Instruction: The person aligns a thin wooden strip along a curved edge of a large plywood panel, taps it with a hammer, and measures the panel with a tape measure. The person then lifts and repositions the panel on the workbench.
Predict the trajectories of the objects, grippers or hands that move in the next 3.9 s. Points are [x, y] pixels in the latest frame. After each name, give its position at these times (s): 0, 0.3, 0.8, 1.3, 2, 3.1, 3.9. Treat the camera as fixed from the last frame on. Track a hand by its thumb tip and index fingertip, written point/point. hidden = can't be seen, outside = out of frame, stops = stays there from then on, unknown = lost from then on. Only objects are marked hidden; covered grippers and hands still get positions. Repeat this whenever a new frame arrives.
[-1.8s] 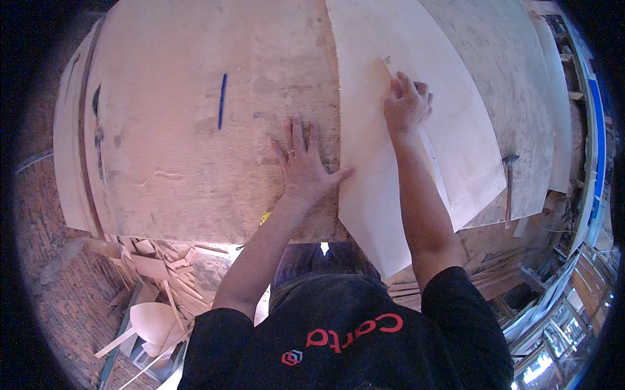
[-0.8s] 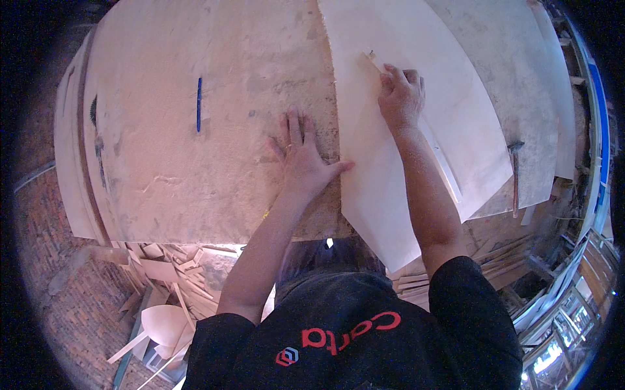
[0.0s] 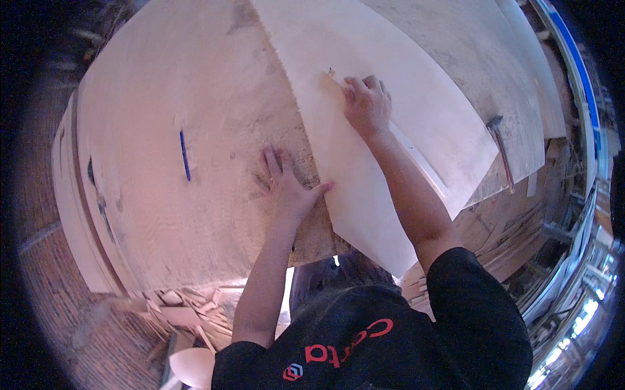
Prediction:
thin wooden strip: [395, 133] [388, 64] [396, 139] [371, 61] [364, 64] hidden [407, 131]
right hand: [349, 92]/[349, 81] [386, 72]/[391, 65] [350, 88]/[353, 78] [370, 77]/[375, 68] [362, 82]/[366, 72] [367, 76]/[371, 68] [399, 71]/[405, 66]

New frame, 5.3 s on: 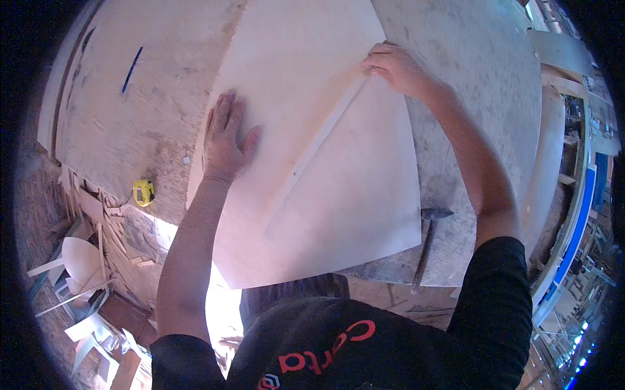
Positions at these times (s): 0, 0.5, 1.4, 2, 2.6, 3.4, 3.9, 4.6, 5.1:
thin wooden strip: [317, 141] [311, 144] [309, 150] [311, 150] [313, 150] [313, 156] [313, 153] [316, 161] [313, 167]
left hand: [255, 126]/[240, 98] [250, 121]/[238, 93] [243, 118]/[232, 89] [265, 116]/[231, 76] [272, 124]/[235, 82] [270, 131]/[234, 87] [268, 132]/[233, 86] [272, 121]/[237, 87] [278, 133]/[246, 83]
right hand: [373, 70]/[366, 66] [385, 80]/[379, 74] [408, 118]/[406, 112] [416, 141]/[413, 135] [415, 143]/[413, 135] [415, 152]/[414, 143] [416, 135]/[413, 127] [411, 196]/[410, 188] [392, 223]/[397, 218]

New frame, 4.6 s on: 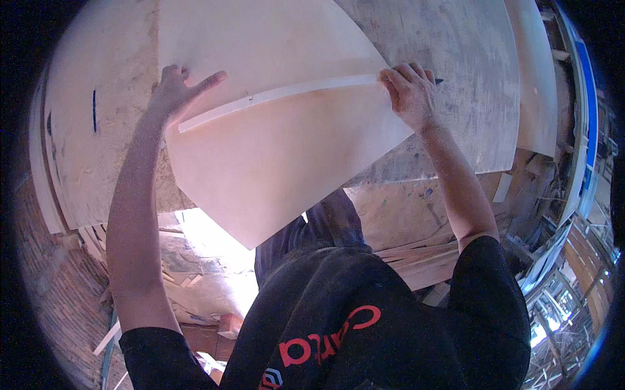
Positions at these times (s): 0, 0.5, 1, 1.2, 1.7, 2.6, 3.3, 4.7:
thin wooden strip: [278, 94] [279, 101] [287, 104] [288, 99] [287, 117] [282, 105] [283, 110] [277, 100]
large curved plywood panel: [273, 83] [273, 83] [273, 83] [273, 83] [273, 83] [273, 83] [273, 83] [265, 71]
left hand: [220, 78]/[183, 73] [229, 85]/[190, 66] [232, 81]/[201, 64] [232, 83]/[203, 65] [239, 73]/[215, 28] [239, 209]/[209, 153] [240, 205]/[210, 149] [244, 196]/[216, 149]
right hand: [390, 83]/[385, 77] [384, 119]/[387, 113] [376, 147]/[380, 141] [381, 138]/[383, 133] [353, 177]/[358, 172] [345, 177]/[347, 172] [325, 187]/[330, 182] [333, 181]/[339, 176]

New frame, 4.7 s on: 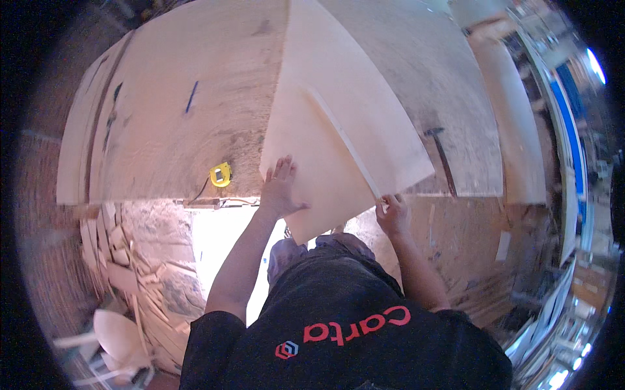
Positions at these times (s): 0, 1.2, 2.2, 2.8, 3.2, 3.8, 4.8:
thin wooden strip: [345, 138] [355, 136] [363, 143] stops
large curved plywood panel: [332, 122] [341, 129] [347, 121] stops
left hand: [306, 209]/[292, 165] [312, 233]/[305, 232] [244, 267]/[239, 267] [244, 259]/[242, 259] [253, 253]/[253, 269] [260, 256]/[264, 276] [256, 231]/[252, 241]
right hand: [379, 201]/[382, 198] [409, 182]/[412, 179] [364, 271]/[368, 271] [364, 272]/[367, 271] [366, 268]/[367, 268] [366, 265]/[366, 265] [352, 264]/[353, 266]

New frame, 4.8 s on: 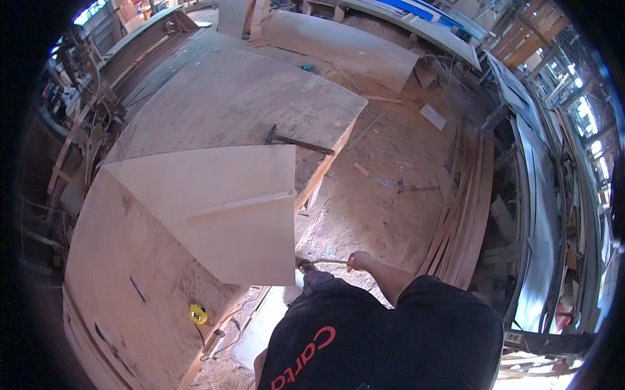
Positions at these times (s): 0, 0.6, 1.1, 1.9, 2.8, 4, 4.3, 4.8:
left hand: [267, 322]/[276, 330] [255, 310]/[263, 320] [264, 310]/[271, 320] [305, 285]/[304, 298] [365, 220]/[361, 233] [385, 163]/[378, 172] [382, 150]/[374, 157] [386, 148]/[378, 157]
right hand: [346, 267]/[349, 266] [354, 261]/[356, 260] [360, 263]/[363, 263] [408, 280]/[409, 281] [539, 147]/[528, 139] [502, 80]/[474, 66] [512, 74]/[485, 44] [482, 55]/[458, 30]

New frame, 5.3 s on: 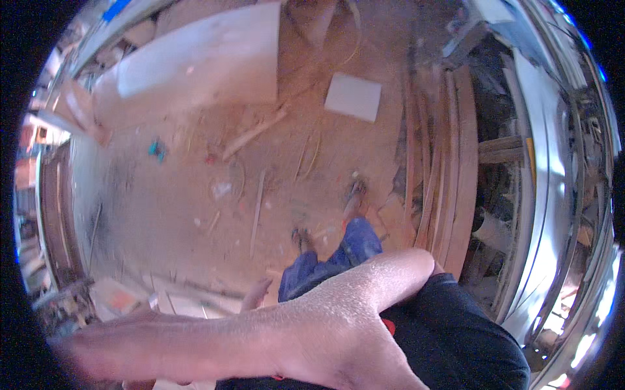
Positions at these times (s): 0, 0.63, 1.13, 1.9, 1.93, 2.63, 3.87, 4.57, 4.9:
leaf-shaped plywood offcut: [314, 21] [314, 21] [314, 21] [314, 21] [314, 21] [321, 19] [406, 29] [425, 6] [420, 18]
left hand: [269, 278]/[268, 278] [320, 192]/[317, 196] [300, 160]/[296, 169] [402, 135]/[390, 153] [406, 134]/[393, 152] [412, 118]/[405, 143] [386, 138]/[368, 151] [404, 91]/[378, 72] [401, 78]/[395, 79]

